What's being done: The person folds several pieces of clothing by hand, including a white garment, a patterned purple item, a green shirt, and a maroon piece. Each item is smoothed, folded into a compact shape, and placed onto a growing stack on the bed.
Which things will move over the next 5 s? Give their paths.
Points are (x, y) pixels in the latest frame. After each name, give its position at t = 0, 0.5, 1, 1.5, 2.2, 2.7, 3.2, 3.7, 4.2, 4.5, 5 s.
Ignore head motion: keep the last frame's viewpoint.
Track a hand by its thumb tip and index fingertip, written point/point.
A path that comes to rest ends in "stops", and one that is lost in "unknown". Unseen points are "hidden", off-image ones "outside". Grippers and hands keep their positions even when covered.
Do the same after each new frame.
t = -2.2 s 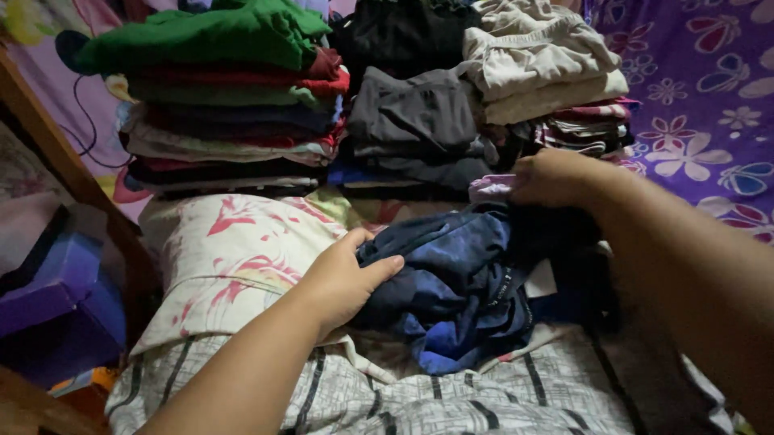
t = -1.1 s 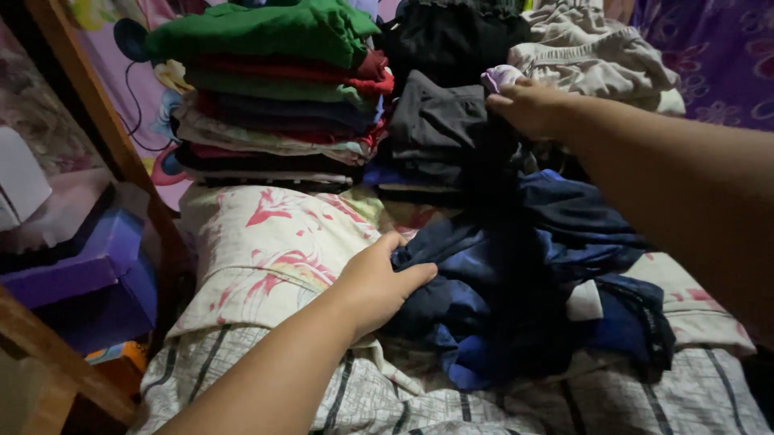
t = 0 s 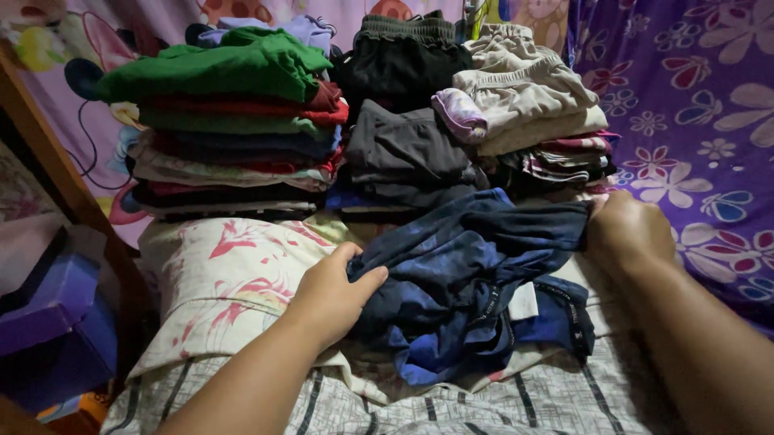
navy blue tie-dye garment: (466, 280) (452, 280) (456, 293) (467, 327) stops
maroon shorts: hidden hidden (261, 252) (311, 256) (352, 214) (358, 206) (362, 211) (378, 219) (367, 233) (355, 184) (400, 187)
left hand: (384, 272)/(364, 264) (377, 254)/(363, 255) (148, 142)/(145, 148) (304, 208)/(308, 208) (259, 176)/(250, 165) (234, 184)/(255, 164) (221, 195)/(228, 191) (258, 171)/(259, 169) (344, 143)/(349, 137) (312, 148)/(329, 106) (344, 197)/(316, 125)

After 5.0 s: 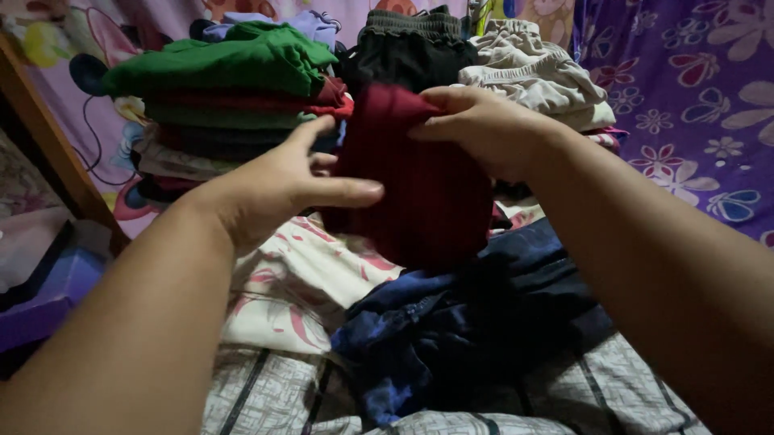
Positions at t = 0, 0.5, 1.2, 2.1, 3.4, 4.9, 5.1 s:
maroon shorts: (411, 181) (373, 203) (327, 208) (313, 250) (379, 203) (418, 53) (408, 133)
left hand: (357, 190)/(327, 118) (329, 156)/(350, 150) (296, 155)/(318, 164) (316, 172)/(335, 193) (327, 194)/(329, 154) (369, 73)/(371, 80) (367, 129)/(372, 132)
right hand: (414, 127)/(400, 108) (442, 203)/(427, 192) (469, 175)/(464, 183) (382, 207)/(369, 191) (431, 179)/(413, 139) (476, 49)/(480, 48) (450, 132)/(453, 135)

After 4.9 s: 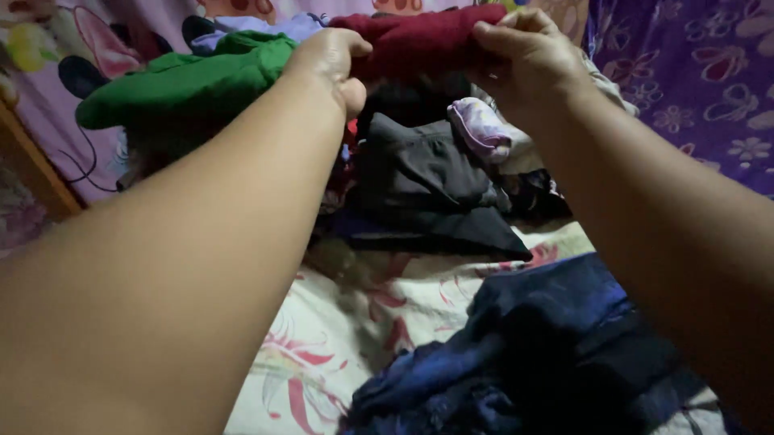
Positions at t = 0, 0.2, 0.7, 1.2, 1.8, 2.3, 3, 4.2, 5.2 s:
small lilac patterned garment: (480, 129) (480, 129) (480, 129) (480, 129) (480, 129) (480, 129) (480, 117) (512, 91) (746, 125)
maroon shorts: (420, 42) (412, 136) (405, 141) (437, 142) stops
left hand: (364, 66)/(366, 72) (364, 129)/(370, 130) (391, 133)/(389, 105) (402, 161)/(396, 137) (403, 162)/(404, 136) (407, 163)/(411, 136) (408, 157)/(409, 132) (403, 147)/(405, 123) (669, 141)/(662, 171)
right hand: (488, 37)/(493, 36) (457, 132)/(461, 135) (408, 137)/(400, 108) (412, 166)/(413, 137) (411, 163)/(412, 135) (481, 171)/(482, 165) (485, 146)/(525, 146) (539, 92)/(529, 108) (686, 181)/(665, 170)

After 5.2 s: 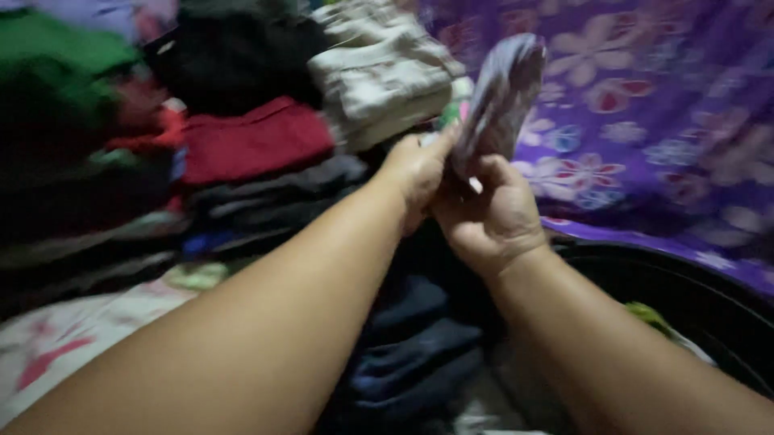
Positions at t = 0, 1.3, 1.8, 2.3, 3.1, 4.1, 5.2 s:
small lilac patterned garment: (498, 106) outside hidden hidden hidden hidden hidden
navy blue tie-dye garment: (417, 344) (417, 344) (417, 344) (417, 344) (394, 273) (412, 276) (312, 227)
left hand: (459, 121)/(465, 146) outside outside/(743, 329) (764, 266)/(732, 261) (411, 297)/(354, 253) (355, 250)/(354, 244) (353, 327)/(341, 315)
right hand: (478, 157)/(460, 149) outside outside outside (459, 189)/(491, 185) (534, 179)/(545, 184) (393, 280)/(353, 264)

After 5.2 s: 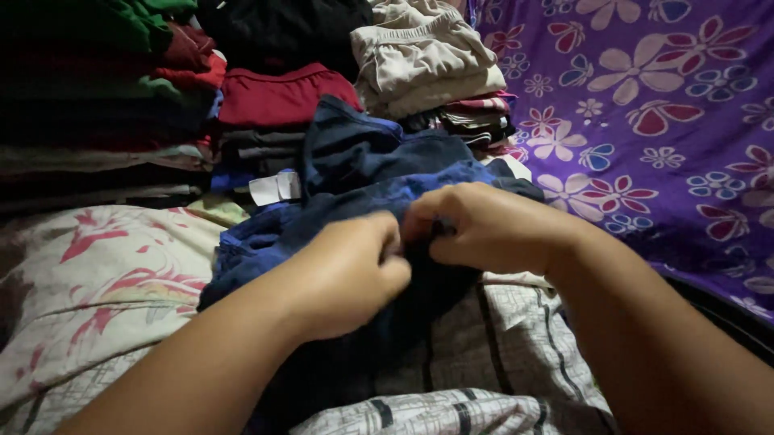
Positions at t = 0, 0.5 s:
left hand: (399, 280)/(388, 272) (218, 177)/(211, 147)
right hand: (437, 251)/(403, 234) (526, 175)/(524, 167)

